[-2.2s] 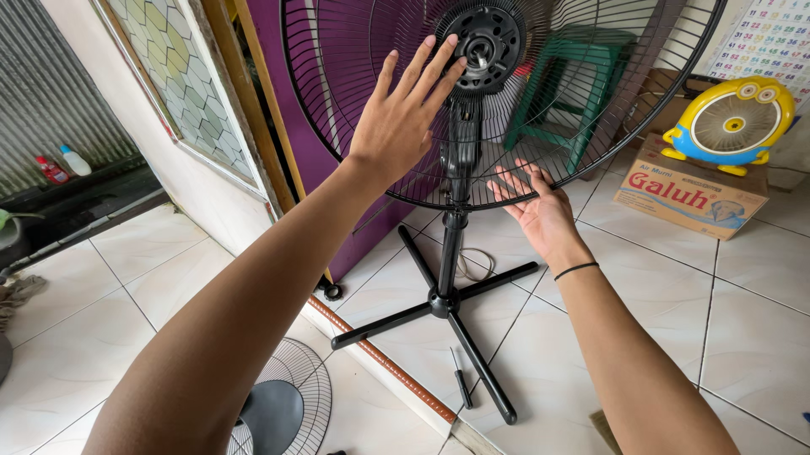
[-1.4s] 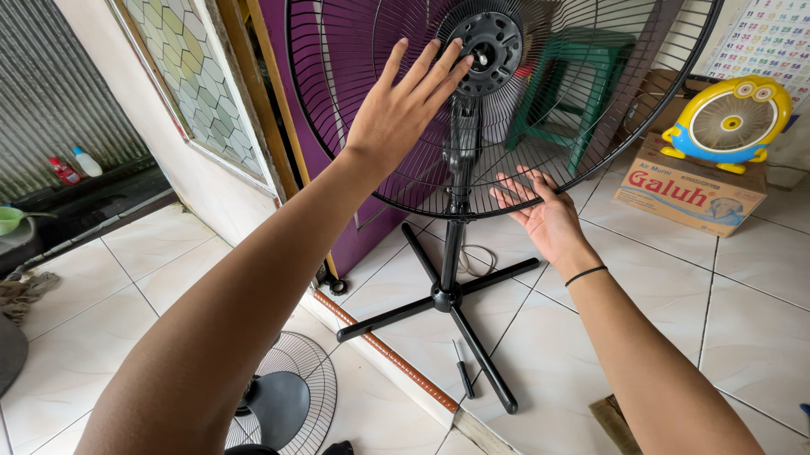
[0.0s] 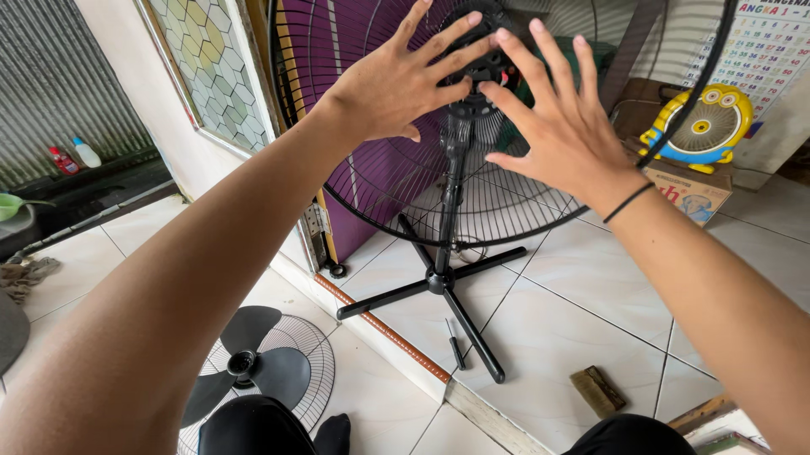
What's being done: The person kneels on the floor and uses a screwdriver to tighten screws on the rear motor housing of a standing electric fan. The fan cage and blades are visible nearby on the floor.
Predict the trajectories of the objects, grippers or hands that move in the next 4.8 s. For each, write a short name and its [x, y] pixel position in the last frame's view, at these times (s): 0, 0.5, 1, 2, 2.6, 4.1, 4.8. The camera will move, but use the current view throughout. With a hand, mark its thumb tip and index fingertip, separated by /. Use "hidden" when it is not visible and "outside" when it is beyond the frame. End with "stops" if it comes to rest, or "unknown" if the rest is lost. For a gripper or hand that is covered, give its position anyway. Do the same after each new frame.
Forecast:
black wire rear fan grille with thick rim: [476, 73] [488, 97] [474, 107] [360, 130] [209, 197] outside outside
left hand: [413, 141]/[468, 78] [418, 159]/[486, 95] [405, 165]/[472, 106] [299, 185]/[357, 127] [168, 273]/[206, 196] outside outside
right hand: [489, 160]/[490, 90] [507, 174]/[502, 103] [498, 181]/[489, 107] [402, 193]/[376, 125] [280, 245]/[226, 188] outside outside

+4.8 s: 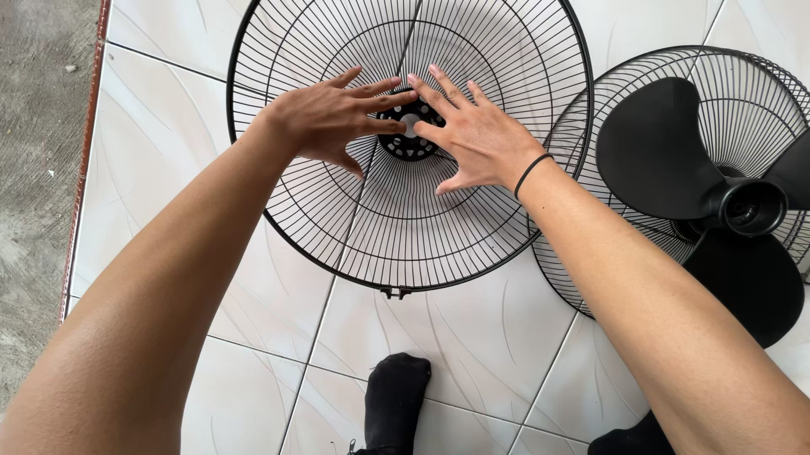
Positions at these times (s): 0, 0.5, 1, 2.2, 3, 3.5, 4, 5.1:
black wire rear fan grille with thick rim: [410, 125] [413, 130] outside stops
left hand: [356, 190]/[408, 129] [368, 190]/[412, 115] [362, 161]/[387, 126] [425, 168]/[448, 134] outside outside outside outside
right hand: [438, 199]/[421, 126] [435, 198]/[433, 111] [431, 190]/[441, 144] [507, 183]/[494, 181] outside outside outside outside

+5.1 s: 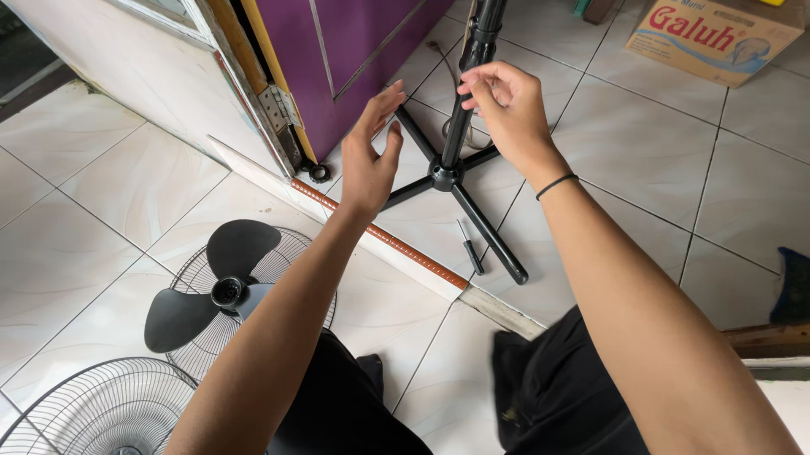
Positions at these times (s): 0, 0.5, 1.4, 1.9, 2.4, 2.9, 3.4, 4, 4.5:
black-handled screwdriver: [471, 249] [471, 249] [492, 133] [587, 29] [600, 19] [596, 35] [599, 20] outside outside
left hand: [394, 129]/[401, 83] [407, 136]/[415, 93] [432, 119]/[436, 86] outside outside outside outside outside outside
right hand: [470, 81]/[464, 83] [457, 230]/[463, 217] [477, 149]/[487, 136] [544, 59]/[553, 50] [549, 55]/[557, 47] [550, 71]/[555, 60] [548, 58]/[547, 47] outside outside

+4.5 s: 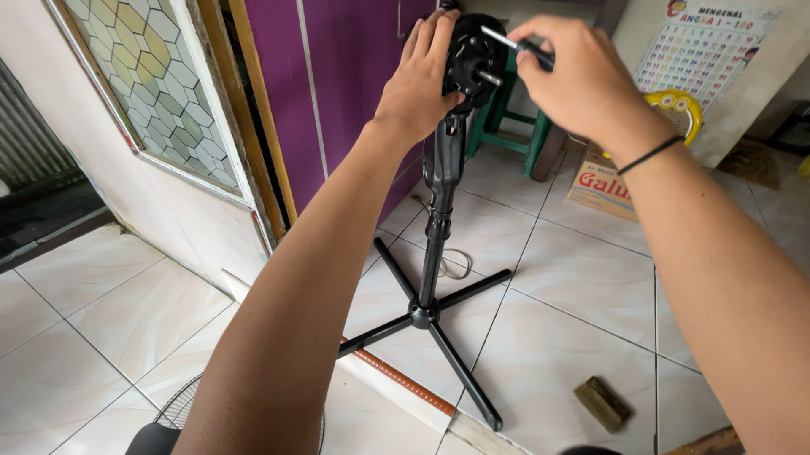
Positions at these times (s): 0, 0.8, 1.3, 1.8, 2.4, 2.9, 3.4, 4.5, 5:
black-handled screwdriver: [523, 45] [513, 53] [517, 53] [520, 57] [513, 52] [515, 52] [514, 48] [499, 49] [489, 48]
right hand: [519, 57]/[515, 39] [514, 60]/[514, 46] [519, 63]/[516, 48] [524, 64]/[523, 47] [517, 60]/[515, 43] [517, 59]/[515, 45] [518, 56]/[514, 42] [501, 52]/[495, 38] [497, 51]/[486, 71]

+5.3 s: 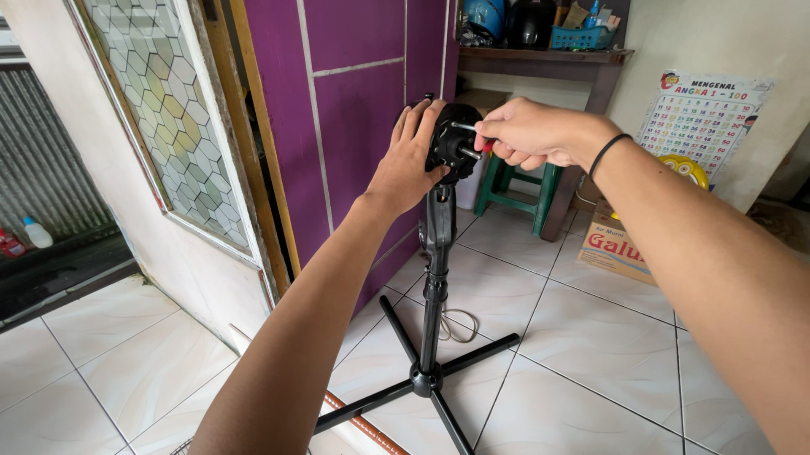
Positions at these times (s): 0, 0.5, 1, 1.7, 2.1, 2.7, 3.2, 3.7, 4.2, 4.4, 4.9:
black-handled screwdriver: [472, 128] [472, 128] [483, 132] [487, 134] [487, 137] [493, 132] [494, 132] [488, 135] [484, 127] [484, 136] [483, 124]
right hand: [482, 129]/[486, 153] [483, 130]/[490, 152] [492, 123]/[494, 115] [500, 125]/[504, 129] [500, 134]/[499, 134] [502, 129]/[504, 124] [503, 121]/[504, 120] [501, 127]/[500, 125] [495, 122]/[502, 116] [495, 122]/[499, 127] [493, 119]/[499, 112]

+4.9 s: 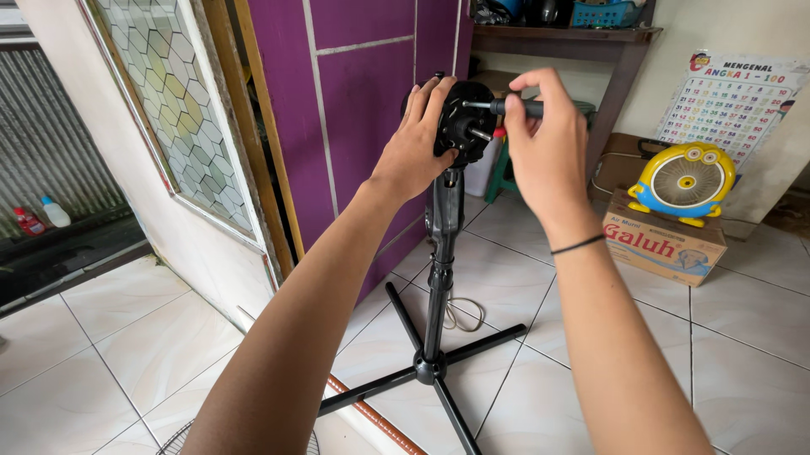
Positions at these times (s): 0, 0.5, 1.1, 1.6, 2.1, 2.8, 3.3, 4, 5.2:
black-handled screwdriver: [500, 106] [501, 119] [505, 118] [498, 124] [502, 120] stops
right hand: [512, 101]/[518, 93] [515, 115]/[514, 114] [512, 123]/[513, 113] [510, 117]/[509, 113] [512, 123]/[516, 110] [515, 118]/[511, 118] [516, 124]/[519, 109] [514, 121]/[506, 115] [520, 117]/[513, 113]

